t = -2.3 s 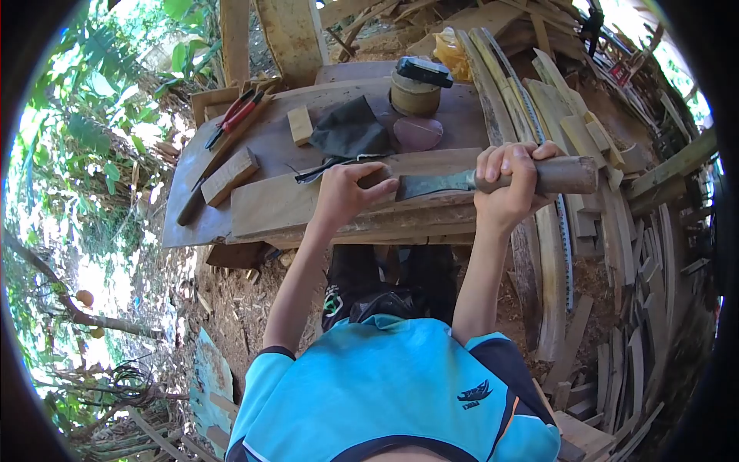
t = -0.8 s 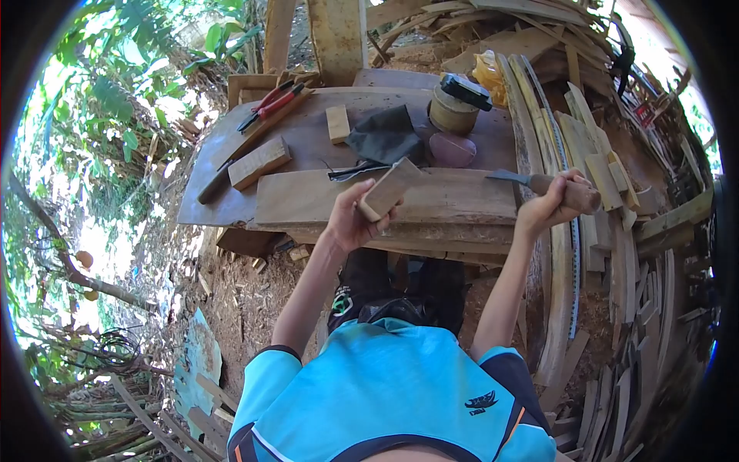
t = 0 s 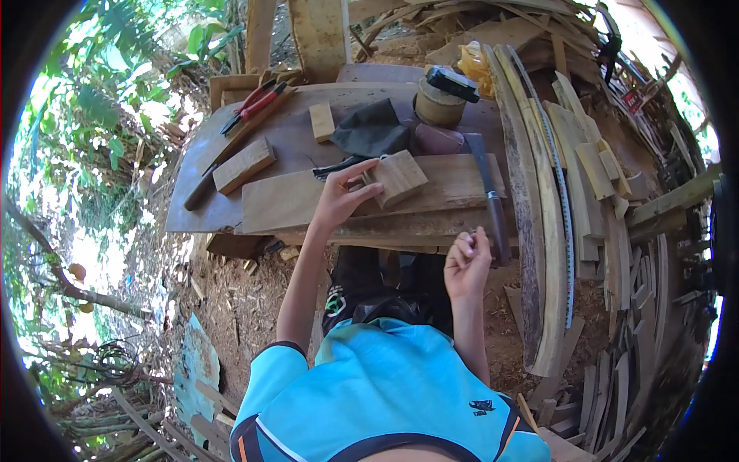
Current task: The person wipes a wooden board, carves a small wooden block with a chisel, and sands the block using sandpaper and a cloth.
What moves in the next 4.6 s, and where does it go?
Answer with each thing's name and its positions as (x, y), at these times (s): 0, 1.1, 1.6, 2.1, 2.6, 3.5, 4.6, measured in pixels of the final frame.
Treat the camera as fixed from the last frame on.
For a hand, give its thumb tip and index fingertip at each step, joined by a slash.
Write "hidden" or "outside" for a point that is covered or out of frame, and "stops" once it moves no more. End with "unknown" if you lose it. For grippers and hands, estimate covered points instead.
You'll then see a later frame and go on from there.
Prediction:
small wooden block: (395, 179) (378, 187) (348, 189) (351, 192) (346, 200) hidden (406, 182)
round purple sandpaper disc: (439, 140) (391, 169) (374, 179) (357, 189) hidden hidden (437, 195)
left hand: (382, 190)/(379, 162) (384, 196)/(366, 157) (337, 174)/(354, 155) (369, 211)/(349, 155) (369, 212)/(353, 164) (359, 208)/(358, 169) (405, 212)/(402, 160)
right hand: (484, 227)/(476, 237) (410, 151)/(378, 132) (349, 199)/(347, 157) (348, 206)/(352, 152) (340, 197)/(336, 155) (328, 181)/(344, 134) (459, 174)/(438, 160)

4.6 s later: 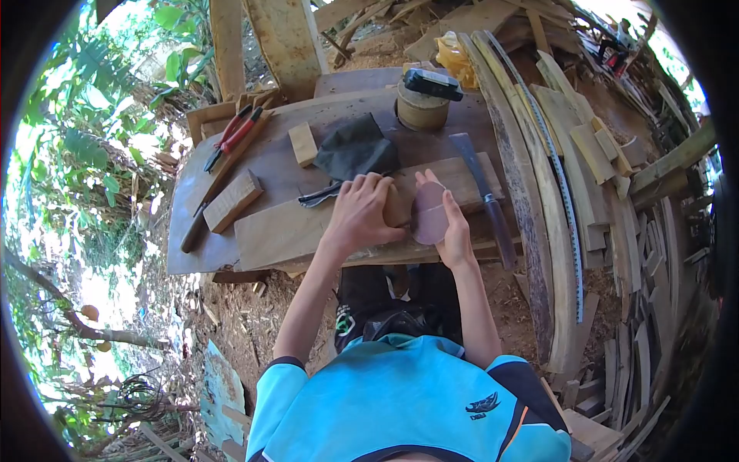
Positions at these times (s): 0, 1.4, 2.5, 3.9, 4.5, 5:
small wooden block: (396, 201) (364, 215) hidden (366, 198) (355, 219) (363, 209)
round purple sandpaper disc: (430, 213) (370, 217) hidden (382, 154) hidden hidden
left hand: (400, 232)/(389, 178) (381, 223)/(367, 189) (353, 194)/(348, 173) (385, 217)/(348, 185) (386, 217)/(349, 189) (392, 221)/(350, 173)
right hand: (451, 187)/(426, 172) (362, 224)/(362, 182) (343, 230)/(337, 186) (388, 136)/(379, 140) (339, 191)/(360, 157) (330, 191)/(338, 146)

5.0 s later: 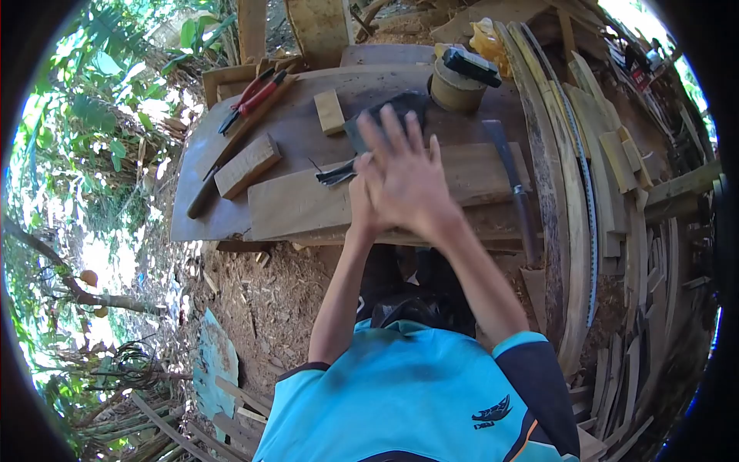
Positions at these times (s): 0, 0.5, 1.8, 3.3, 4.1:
small wooden block: (393, 185) (404, 174) hidden (396, 184) (397, 195)
left hand: (422, 201)/(382, 146) (428, 190)/(389, 151) (373, 205)/(378, 160) (390, 207)/(364, 177) (405, 242)/(427, 185)
right hand: (363, 162)/(375, 115) (392, 116)/(403, 110) (370, 214)/(394, 128) (388, 197)/(383, 181) (399, 220)/(398, 182)

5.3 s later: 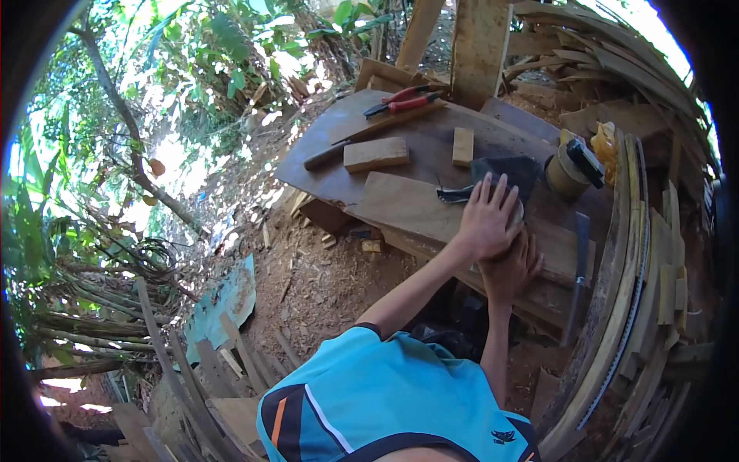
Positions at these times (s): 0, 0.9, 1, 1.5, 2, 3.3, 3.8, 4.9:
small wooden block: hidden hidden hidden (499, 220) (512, 230) (502, 224) (505, 230) (510, 244)
round purple sandpaper disc: (515, 215) (516, 240) (515, 239) (513, 253) hidden (518, 280) (484, 303) (537, 239)
left hand: (518, 235)/(516, 199) (520, 250)/(519, 214) (518, 243)/(517, 207) (513, 266)/(514, 225) (481, 264)/(491, 228) (513, 295)/(526, 253) (479, 294)/(482, 288) (514, 264)/(516, 226)
right hand: (490, 246)/(518, 228) (484, 249)/(521, 227) (482, 249)/(520, 228) (483, 252)/(526, 233) (494, 255)/(536, 232) (484, 250)/(505, 225) (500, 315)/(508, 271) (544, 251)/(538, 222)

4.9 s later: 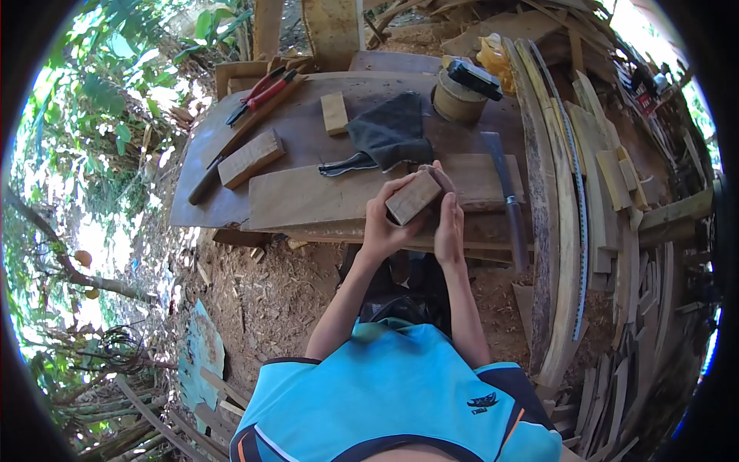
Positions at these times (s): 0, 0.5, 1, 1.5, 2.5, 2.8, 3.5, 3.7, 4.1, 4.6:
round purple sandpaper disc: (441, 181) (441, 181) (437, 179) (434, 199) hidden hidden hidden hidden hidden (436, 203)
left hand: (427, 215)/(413, 175) (424, 212)/(411, 173) (423, 219)/(411, 180) (395, 175)/(397, 181) (397, 176)/(404, 181) (394, 180)/(397, 184) (394, 176)/(399, 182) (394, 178)/(398, 184) (396, 179)/(398, 187) (425, 211)/(391, 169)
right hand: (454, 192)/(437, 162) (449, 185)/(431, 164) (440, 187)/(422, 170) (438, 177)/(422, 151) (420, 179)/(416, 144) (422, 176)/(416, 140) (414, 193)/(398, 158) (421, 185)/(409, 151) (430, 183)/(412, 157) (448, 183)/(415, 164)

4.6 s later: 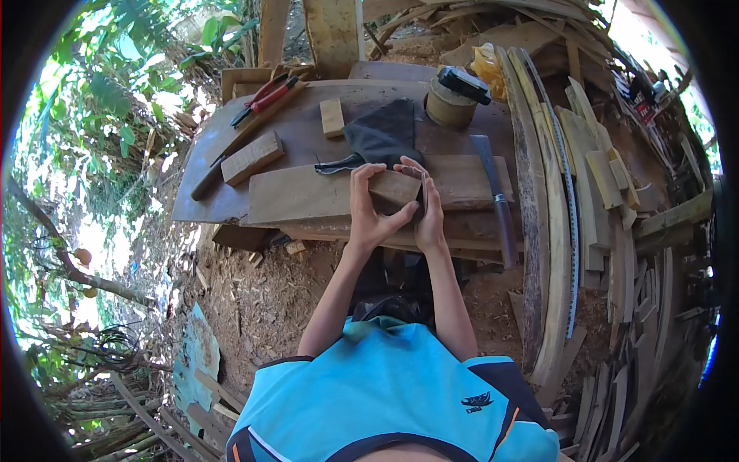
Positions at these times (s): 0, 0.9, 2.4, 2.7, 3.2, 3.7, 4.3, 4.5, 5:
small wooden block: (395, 189) (380, 188) (377, 192) (377, 191) (377, 191) (383, 188) stops
round purple sandpaper disc: (423, 196) (404, 193) (404, 198) (403, 199) (403, 199) (408, 196) stops
left hand: (412, 205)/(380, 165) (444, 314)/(464, 297) outside (538, 461)/outside (524, 418)/(520, 436) (337, 175)/(344, 158) (372, 169)/(382, 166) stops
right hand: (433, 177)/(403, 161) (390, 197)/(390, 167) (388, 196)/(390, 168) (388, 196)/(390, 168) (387, 197)/(389, 168) (387, 197)/(392, 168) (403, 170)/(387, 142) (414, 167)/(392, 144) (430, 164)/(410, 137)

